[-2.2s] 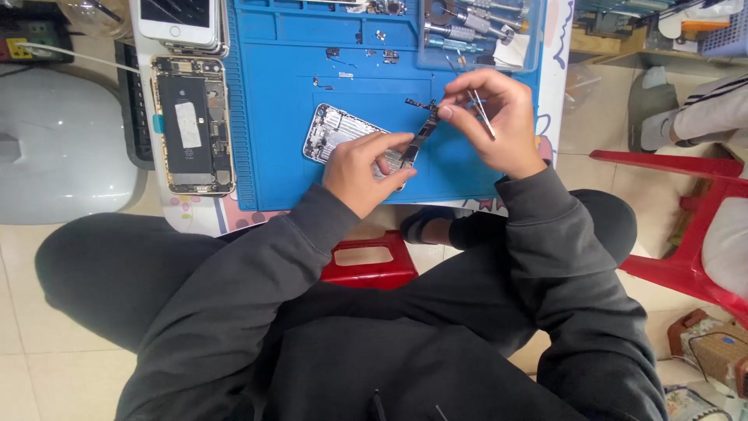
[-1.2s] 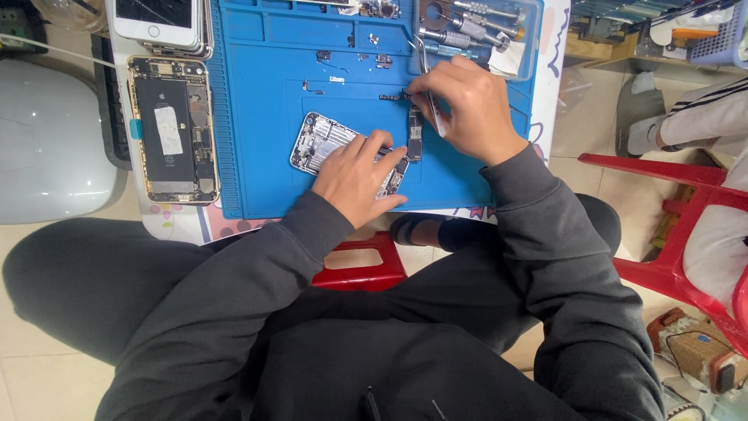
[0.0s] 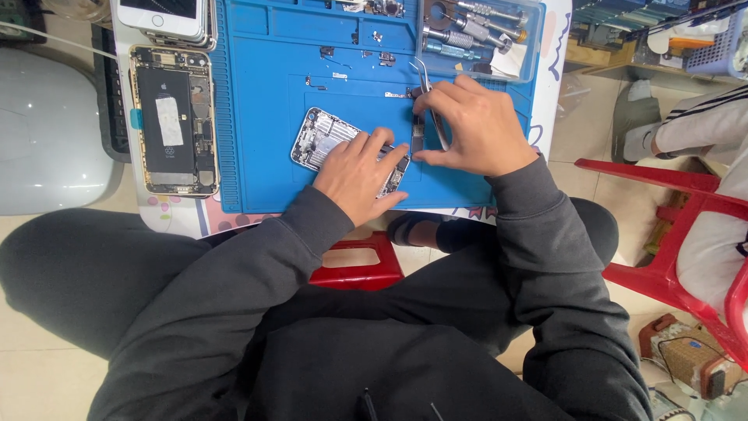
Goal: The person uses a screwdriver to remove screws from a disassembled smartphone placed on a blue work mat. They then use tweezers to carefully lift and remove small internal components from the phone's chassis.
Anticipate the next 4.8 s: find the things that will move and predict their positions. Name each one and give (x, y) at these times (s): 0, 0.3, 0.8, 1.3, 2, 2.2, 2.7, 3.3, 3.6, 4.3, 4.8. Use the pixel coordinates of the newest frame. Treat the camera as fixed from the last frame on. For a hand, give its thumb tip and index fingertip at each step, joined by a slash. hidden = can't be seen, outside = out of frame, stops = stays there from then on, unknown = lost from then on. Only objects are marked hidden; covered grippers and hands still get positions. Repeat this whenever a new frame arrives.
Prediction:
silver phone chassis: (342, 145) (342, 145) (342, 145) (342, 145) (358, 158) (359, 159) (354, 152) stops
curved metal tweezers: (434, 110) (432, 111) (433, 116) (435, 115) (433, 114) (434, 113) (498, 94) (490, 128) (486, 129) (482, 133) (480, 133)
left hand: (404, 194)/(401, 145) (397, 184)/(393, 134) (403, 177)/(398, 115) (404, 184)/(404, 116) (367, 187)/(373, 129) (355, 192)/(363, 124) (353, 179)/(355, 126) (327, 172)/(318, 127) (322, 175)/(318, 131) (306, 156)/(296, 137) (310, 155)/(302, 143)
right hand: (414, 160)/(422, 114) (417, 154)/(421, 115) (418, 155)/(422, 120) (421, 153)/(424, 117) (416, 154)/(420, 116) (416, 162)/(420, 113) (481, 123)/(482, 122) (477, 148)/(478, 143) stops

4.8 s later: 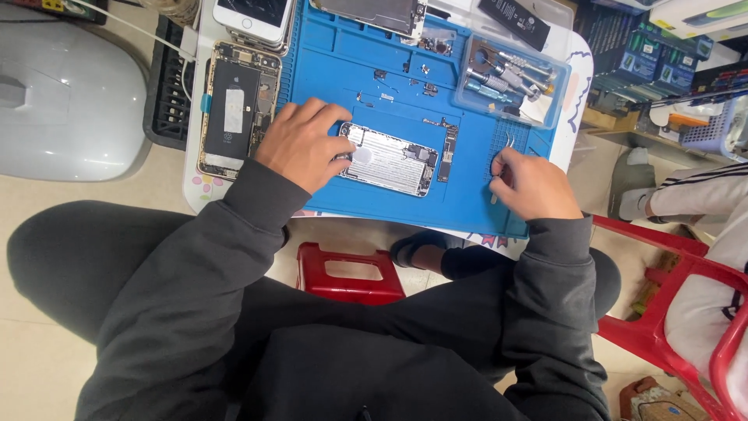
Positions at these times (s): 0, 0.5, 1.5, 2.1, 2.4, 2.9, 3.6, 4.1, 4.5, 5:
silver phone chassis: (386, 160) (386, 160) (394, 161) (390, 160) (390, 160) (390, 160) (390, 160) (390, 160) (392, 164) (490, 237)
curved metal tweezers: (503, 166) (504, 168) (520, 174) stops
gray precision screwdriver: (515, 81) (515, 81) (525, 83) (581, 101) (534, 120) (523, 127) (578, 146) (552, 156) (550, 161) (574, 253)
left hand: (347, 162)/(342, 149) (353, 143)/(342, 144) (409, 191)/(416, 150) (411, 193)/(423, 150) (411, 194)/(421, 150) (411, 195)/(421, 151) (410, 193)/(420, 151) (412, 194)/(423, 150) (393, 193)/(406, 142) (472, 267)/(506, 201)
right hand: (494, 181)/(496, 177) (494, 180)/(495, 176) (536, 91)/(541, 86) (611, 89)/(602, 84) (519, 112)/(522, 110) (508, 126)/(511, 120) (563, 144)/(549, 138) (532, 158)/(532, 154) (533, 163)/(529, 163) (570, 245)/(547, 230)

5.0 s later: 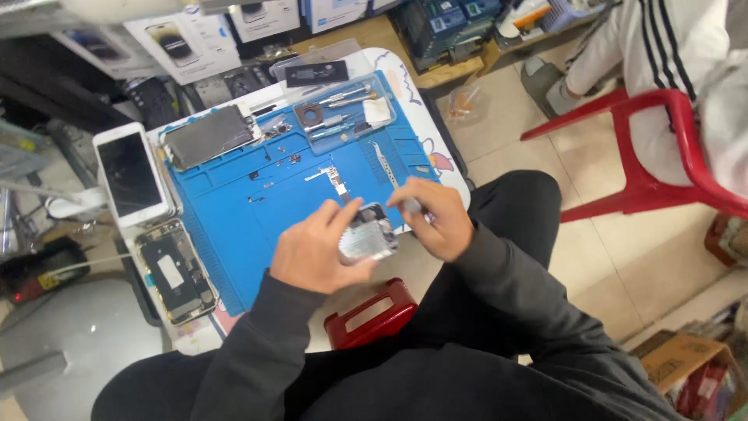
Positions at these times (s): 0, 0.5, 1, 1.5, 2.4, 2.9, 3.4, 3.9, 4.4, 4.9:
silver phone chassis: (360, 236) (536, 262) (502, 259) (443, 260) (316, 226) (294, 220) (300, 226) (290, 230) stops
gray precision screwdriver: (413, 207) (614, 273) (578, 273) (529, 263) (393, 167) (364, 152) (327, 175) (307, 190) stops
left hand: (376, 262)/(360, 203) (520, 279)/(545, 217) (483, 256)/(466, 212) (413, 256)/(401, 227) (294, 228)/(287, 204) (271, 219)/(254, 204) (287, 225)/(274, 215) (317, 236)/(293, 216) stops
right hand: (401, 206)/(388, 205) (580, 261)/(584, 287) (559, 258)/(550, 280) (507, 248)/(505, 266) (388, 145)/(376, 164) (374, 135)/(351, 154) (310, 175)/(313, 184) (292, 191)/(296, 197) (285, 198)/(291, 198) (286, 197)/(290, 197)

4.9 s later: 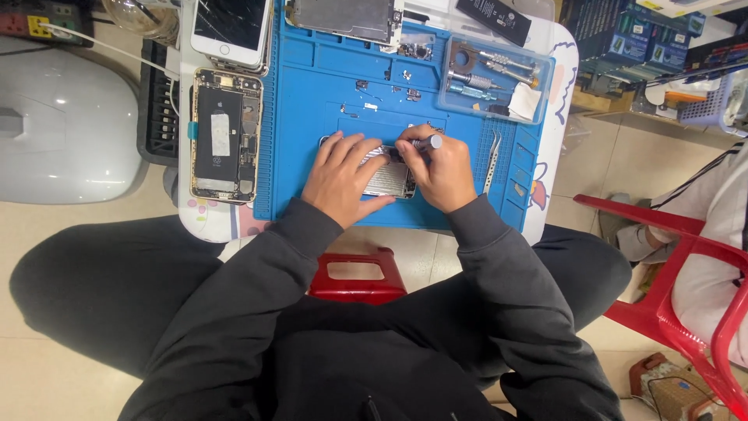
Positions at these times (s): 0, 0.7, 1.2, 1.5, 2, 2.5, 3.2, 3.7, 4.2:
gray precision screwdriver: (421, 144) (418, 146) (415, 146) (413, 143) (402, 139) (406, 135) (406, 138) (406, 139) (413, 136)
right hand: (402, 141)/(401, 142) (396, 142)/(399, 142) (391, 143)/(399, 143) (389, 143)/(404, 116) (404, 128)/(399, 126) (402, 131)/(406, 121) (408, 136)/(412, 126) (421, 134)/(412, 129) (406, 136)/(409, 125)

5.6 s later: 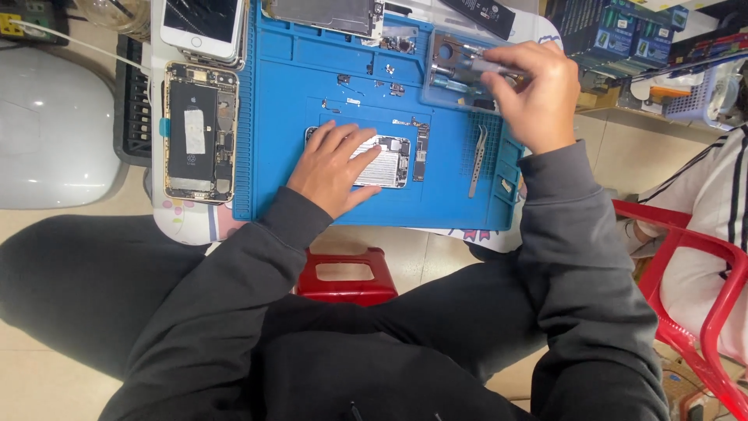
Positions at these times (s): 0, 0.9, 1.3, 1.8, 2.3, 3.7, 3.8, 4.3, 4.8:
curved metal tweezers: (477, 161) (477, 161) (483, 153) (441, 163) (418, 143) stops
right hand: (488, 71)/(485, 58) (490, 100)/(485, 92) (476, 155)/(479, 148) (423, 157)/(438, 135) (395, 136)/(388, 139) stops

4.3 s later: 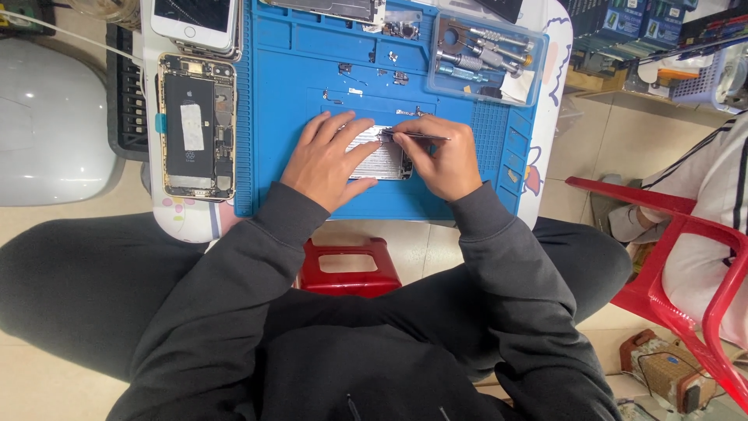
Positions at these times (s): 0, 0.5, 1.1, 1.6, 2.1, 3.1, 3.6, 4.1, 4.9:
curved metal tweezers: (421, 137) (423, 136) (442, 139) (455, 144) (454, 179) (470, 164) (501, 129) (510, 129) (483, 159)
left hand: (376, 178)/(373, 149) (375, 178)/(376, 144) (370, 150)/(377, 138) (383, 147)/(385, 148) (390, 152)/(389, 150) (393, 170)/(391, 146) (385, 180)/(391, 144) (383, 180)/(387, 144) (382, 178)/(380, 149)
right hand: (398, 131)/(393, 130) (399, 130)/(393, 130) (401, 141)/(395, 139) (421, 146)/(416, 142) (415, 166)/(416, 169) (438, 149)/(441, 153) (482, 115)/(485, 114) (488, 116)/(493, 114) (499, 149)/(486, 143)

